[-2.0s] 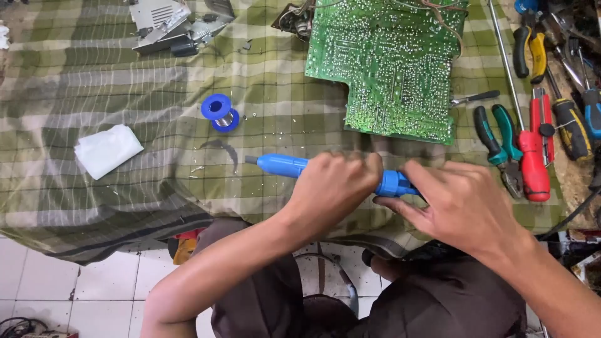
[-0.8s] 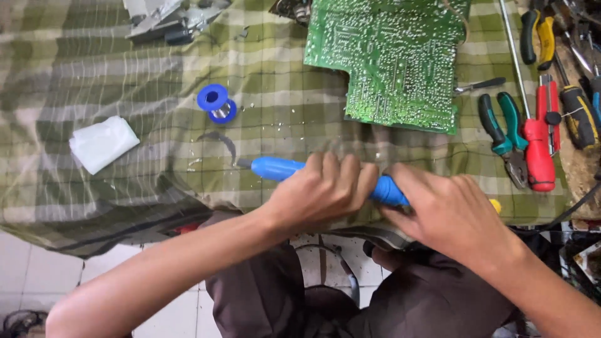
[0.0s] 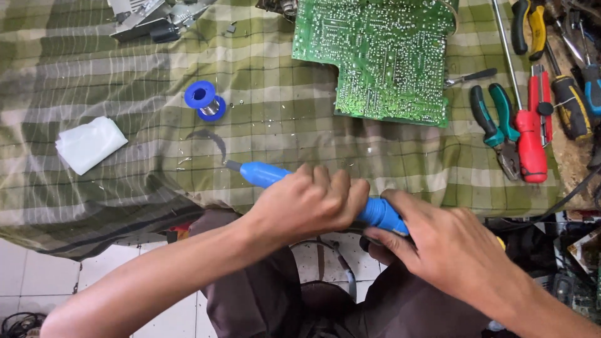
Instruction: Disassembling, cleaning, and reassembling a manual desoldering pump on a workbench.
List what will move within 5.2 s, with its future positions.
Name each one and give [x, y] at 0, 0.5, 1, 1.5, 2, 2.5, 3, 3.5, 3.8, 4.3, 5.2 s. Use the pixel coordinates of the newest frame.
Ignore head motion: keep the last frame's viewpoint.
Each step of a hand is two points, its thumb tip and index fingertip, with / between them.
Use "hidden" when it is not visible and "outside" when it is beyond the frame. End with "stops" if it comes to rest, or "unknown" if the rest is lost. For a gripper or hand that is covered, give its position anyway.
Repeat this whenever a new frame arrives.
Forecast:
blue desoldering pump barrel: [305, 188] [294, 193] [298, 182] [331, 213] [310, 165] [291, 139] [276, 137] [306, 112] [313, 104] stops
spring plunger assembly with yellow cap: [399, 223] [444, 244] [494, 244] [490, 225] [436, 196] [452, 194] [478, 176] [464, 158] [413, 150] [331, 153] [258, 157]
red utility knife: [541, 105] [541, 105] [541, 105] [541, 105] [541, 105] [541, 105] [541, 105] [541, 105] [541, 105] [552, 97] [426, 136]
left hand: [343, 176]/[334, 200] [344, 182]/[323, 190] [320, 201]/[337, 187] [335, 227]/[337, 213] [306, 182]/[329, 179] [291, 163]/[320, 158] [325, 161]/[318, 143] [314, 134]/[327, 122] [416, 219]/[398, 134] [352, 174]/[342, 134] [278, 158]/[270, 142]
right hand: [370, 238]/[389, 209] [410, 257]/[433, 225] [467, 255]/[470, 217] [467, 236]/[473, 196] [414, 207]/[414, 179] [428, 212]/[428, 177] [446, 182]/[457, 156] [451, 173]/[465, 138] [402, 170]/[427, 128] [525, 111]/[535, 94] unknown

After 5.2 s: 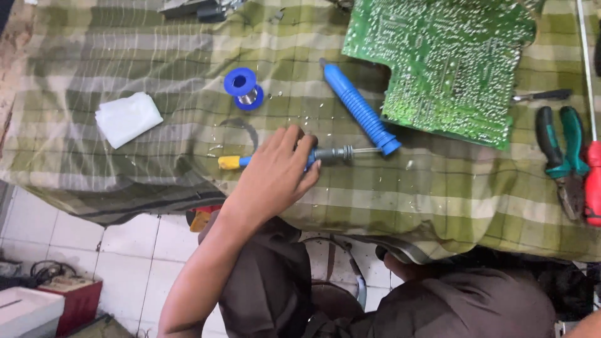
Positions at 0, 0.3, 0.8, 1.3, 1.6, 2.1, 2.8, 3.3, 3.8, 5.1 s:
spring plunger assembly with yellow cap: [296, 158] [268, 168] [265, 160] [265, 157] [266, 155] [267, 153] [271, 153] [270, 153] [269, 154] [291, 128]
red utility knife: [487, 162] [443, 167] [396, 193] [387, 192] [389, 194] [384, 190] [421, 194] [422, 198] [473, 189] [478, 145]
left hand: [318, 162]/[312, 143] [305, 160]/[291, 151] [310, 156]/[294, 147] [308, 148]/[287, 142] [306, 144]/[286, 141] [308, 146]/[287, 141] [309, 146]/[290, 141] [308, 147]/[290, 141] [308, 147]/[289, 142] [330, 115]/[329, 95]

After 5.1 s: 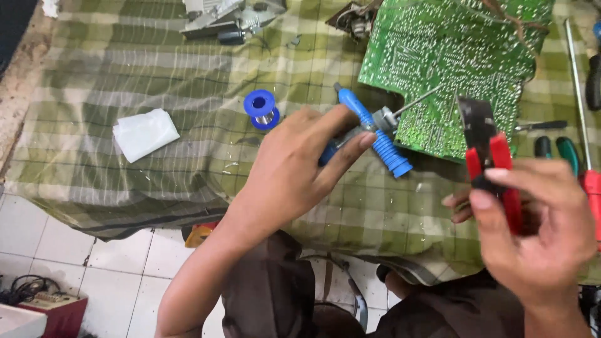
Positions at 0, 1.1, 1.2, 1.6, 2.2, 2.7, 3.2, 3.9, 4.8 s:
spring plunger assembly with yellow cap: [327, 155] [346, 160] [345, 161] [348, 161] [349, 161] [347, 161] [342, 164] [348, 166] [354, 173]
red utility knife: [492, 174] [502, 187] [483, 182] [449, 198] [443, 199] [442, 199] [437, 201] [439, 206] [442, 209]
left hand: [368, 145]/[362, 126] [392, 153]/[384, 149] [392, 154]/[383, 146] [391, 158]/[382, 142] [392, 160]/[380, 144] [390, 161]/[379, 143] [390, 162]/[370, 151] [391, 163]/[371, 152] [399, 171]/[378, 160]
right hand: [480, 199]/[509, 176] [479, 204]/[514, 189] [478, 209]/[511, 176] [444, 215]/[447, 179] [438, 213]/[440, 178] [440, 213]/[441, 178] [434, 215]/[435, 187] [433, 221]/[438, 191] [438, 225]/[440, 193]

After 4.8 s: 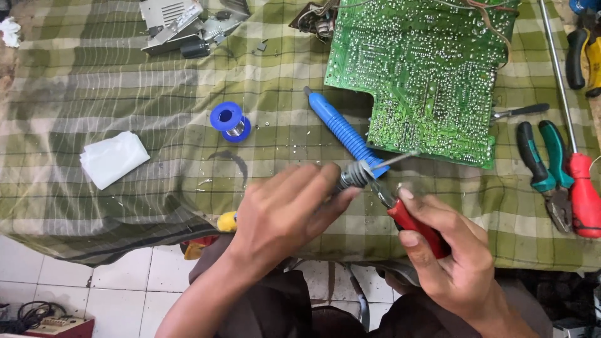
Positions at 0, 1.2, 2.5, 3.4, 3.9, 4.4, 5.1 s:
spring plunger assembly with yellow cap: [308, 194] [296, 195] [314, 212] [322, 213] [330, 227] [323, 225] [326, 204]
red utility knife: [410, 222] [427, 233] [419, 237] [425, 243] [436, 250] [441, 245] [429, 231]
left hand: [356, 188]/[333, 178] [343, 194]/[337, 189] [359, 214]/[346, 197] [365, 218]/[361, 217] [366, 230]/[359, 240] [356, 223]/[358, 234] [373, 215]/[362, 193]
right hand: [406, 239]/[408, 203] [422, 248]/[423, 214] [415, 250]/[417, 215] [427, 256]/[422, 225] [439, 266]/[431, 232] [442, 264]/[439, 229] [429, 245]/[431, 216]

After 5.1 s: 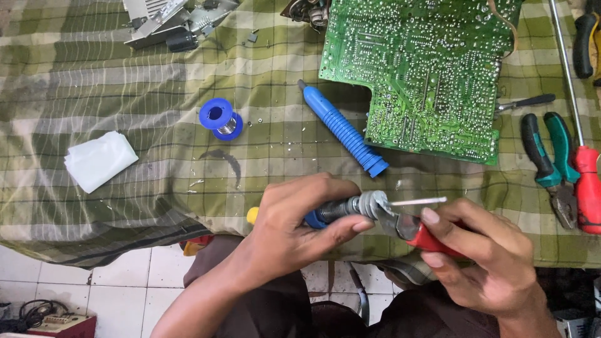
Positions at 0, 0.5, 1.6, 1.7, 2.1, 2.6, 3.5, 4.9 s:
spring plunger assembly with yellow cap: [316, 213] [302, 203] [301, 217] [299, 216] [299, 212] [304, 210] [307, 218] [295, 215]
red utility knife: [427, 237] [418, 234] [411, 255] [401, 253] [412, 246] [410, 246] [411, 248] [403, 250]
left hand: [367, 226]/[355, 200] [365, 207]/[338, 183] [359, 217]/[338, 197] [354, 220]/[335, 195] [360, 209]/[333, 195] [359, 214]/[336, 195] [366, 222]/[341, 203] [354, 215]/[327, 200]
right hand: [428, 252]/[430, 221] [415, 249]/[418, 213] [403, 270]/[405, 240] [397, 271]/[397, 237] [406, 262]/[408, 231] [407, 263]/[407, 234] [407, 263]/[408, 233] [400, 266]/[399, 236]

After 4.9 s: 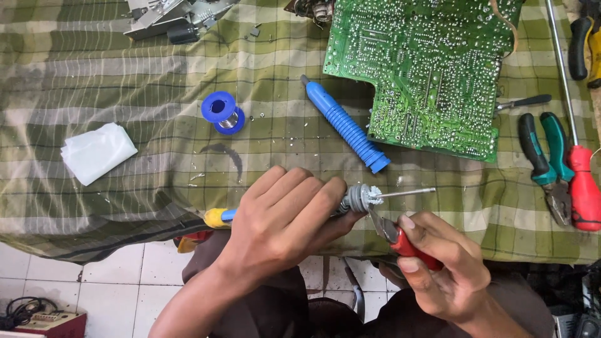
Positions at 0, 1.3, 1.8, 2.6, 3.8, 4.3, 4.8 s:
spring plunger assembly with yellow cap: [303, 206] [309, 212] [306, 205] [317, 210] [312, 219] [312, 225] [312, 225]
red utility knife: [408, 242] [408, 244] [408, 242] [421, 245] stops
left hand: [363, 206]/[336, 191] [369, 210]/[342, 191] [366, 206]/[338, 186] [380, 214]/[353, 194] [353, 217]/[356, 195] [358, 228]/[359, 204] [357, 228]/[355, 205]
right hand: [404, 258]/[404, 229] [401, 254]/[404, 228] [403, 258]/[403, 227] [418, 260]/[425, 232] [423, 266]/[420, 234] stops

